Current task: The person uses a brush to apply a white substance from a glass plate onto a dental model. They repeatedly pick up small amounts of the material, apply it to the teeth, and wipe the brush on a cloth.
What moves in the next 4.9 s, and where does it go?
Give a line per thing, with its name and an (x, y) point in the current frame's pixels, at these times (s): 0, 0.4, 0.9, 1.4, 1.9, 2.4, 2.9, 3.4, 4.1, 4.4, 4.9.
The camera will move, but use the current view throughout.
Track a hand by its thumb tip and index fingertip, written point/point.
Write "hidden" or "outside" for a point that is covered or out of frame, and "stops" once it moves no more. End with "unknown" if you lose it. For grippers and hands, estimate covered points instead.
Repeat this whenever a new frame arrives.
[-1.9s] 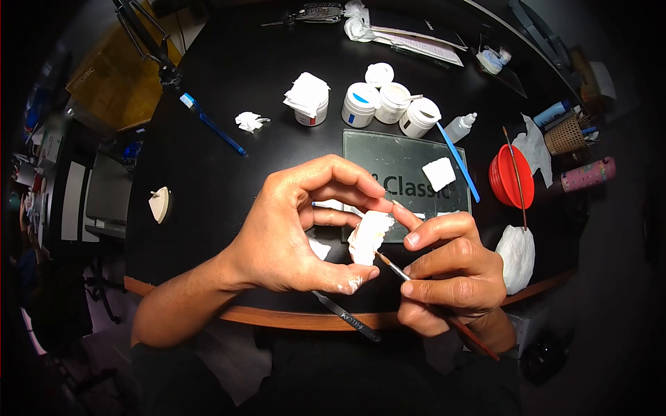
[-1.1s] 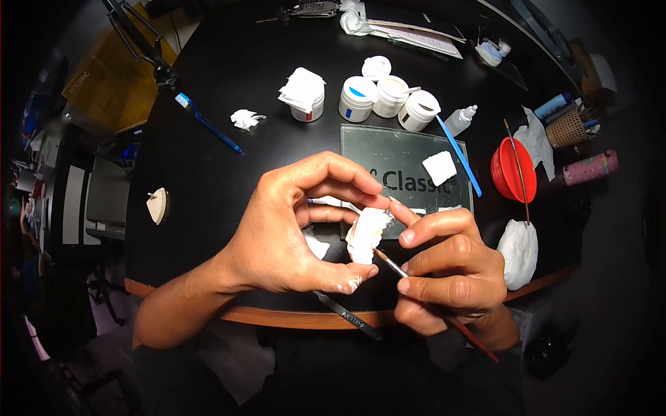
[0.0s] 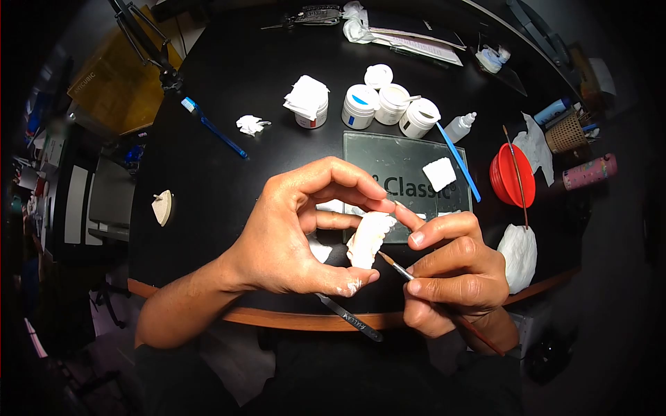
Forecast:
fine brush with red-brown handle: (440, 302) (439, 302) (438, 302) (439, 301) (441, 302) (445, 299) (446, 297) (445, 298) (452, 300) (455, 298) (494, 275)
right hand: (402, 291)/(408, 287) (397, 291)/(405, 287) (398, 289)/(403, 285) (400, 288)/(407, 283) (403, 289)/(407, 287) (408, 283)/(412, 280) (406, 278)/(412, 275) (407, 282)/(413, 278) (414, 282)/(421, 282) (421, 278)/(427, 279) (468, 255)/(477, 250)

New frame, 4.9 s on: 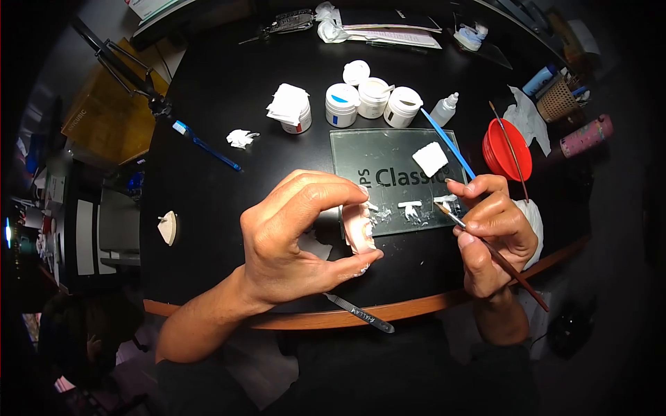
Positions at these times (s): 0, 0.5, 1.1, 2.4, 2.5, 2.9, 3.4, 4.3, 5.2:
fine brush with red-brown handle: (492, 254) (489, 259) (495, 253) (493, 250) (493, 250) (487, 260) (456, 263) (450, 269) (448, 272)
left hand: (372, 249)/(361, 196) (371, 248)/(358, 196) (371, 253)/(368, 208) (368, 253)/(368, 207) (368, 253)/(368, 206) (366, 254)/(366, 197) (365, 255)/(373, 196) (363, 259)/(376, 204) (363, 261)/(376, 207)
right hand: (463, 236)/(470, 230) (457, 239)/(463, 233) (462, 232)/(469, 230) (463, 228)/(467, 226) (463, 228)/(467, 225) (453, 249)/(463, 244) (419, 256)/(422, 252) (416, 260)/(419, 256) (410, 263)/(413, 260)

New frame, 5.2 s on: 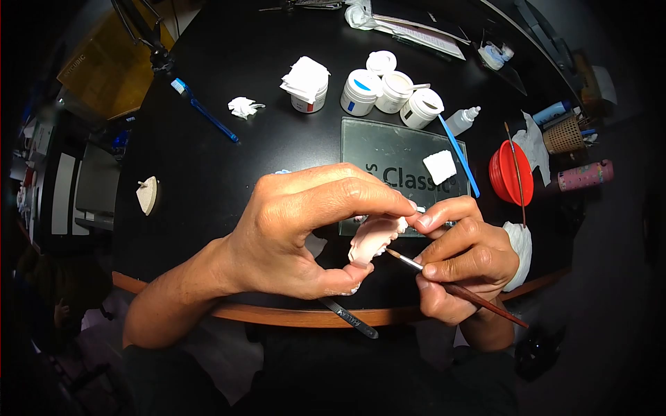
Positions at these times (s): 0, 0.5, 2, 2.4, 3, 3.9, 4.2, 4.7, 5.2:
white plaster dental model: (374, 237) (374, 239) (375, 241) (375, 242) (374, 243) (374, 243) (373, 223) (367, 209) (372, 216)
fine brush with red-brown handle: (458, 288) (458, 288) (460, 289) (458, 291) (464, 282) (464, 282) (559, 235) (567, 216) (548, 289)
right hand: (418, 273)/(426, 271) (419, 273)/(428, 271) (420, 276)/(430, 275) (419, 277)/(427, 275) (426, 272)/(435, 271) (426, 272)/(435, 270) (538, 200)/(549, 198) (542, 199)/(545, 198) (530, 276)/(534, 273)

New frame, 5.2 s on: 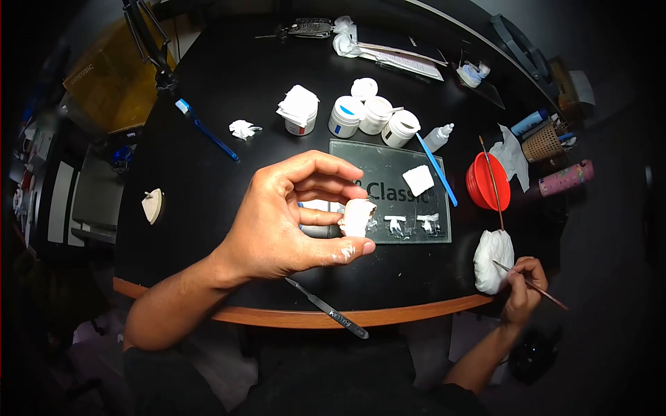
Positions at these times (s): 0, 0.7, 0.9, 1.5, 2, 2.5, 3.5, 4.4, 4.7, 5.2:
fine brush with red-brown handle: (531, 284) (449, 233) (446, 237) (443, 243) (443, 247) (442, 249) (440, 258) (437, 262) (436, 263) (461, 241)
right hand: (512, 274)/(516, 271) (410, 228)/(414, 221) (408, 233)/(414, 228) (406, 239)/(417, 232) (406, 241)/(417, 236) (405, 244)/(412, 241) (401, 250)/(412, 245) (397, 253)/(405, 248) (395, 254)/(402, 249) (433, 233)/(439, 224)

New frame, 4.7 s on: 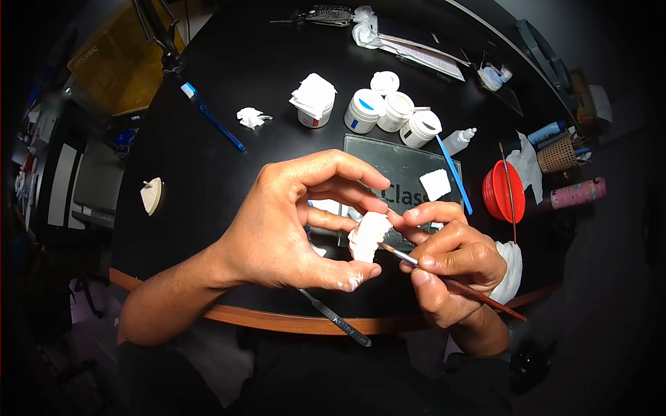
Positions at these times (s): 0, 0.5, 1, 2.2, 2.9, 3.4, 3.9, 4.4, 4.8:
white plaster dental model: (368, 235) (370, 231) (366, 215) (357, 215) (357, 221) (356, 224) stops
fine brush with red-brown handle: (454, 283) (482, 262) (482, 260) (493, 254) (450, 298) (441, 295) (432, 295) stops
left hand: (366, 278)/(379, 185) (366, 277)/(388, 191) (371, 253)/(381, 182) (375, 235)/(374, 175) (366, 241)/(373, 187) (364, 239)/(376, 191) (364, 236)/(384, 195) stops
right hand: (411, 268)/(420, 265) (454, 250)/(461, 242) (444, 243)/(451, 239) (462, 238)/(468, 230) (409, 277)/(418, 271) (405, 271)/(412, 268) (393, 267)/(404, 267) stops

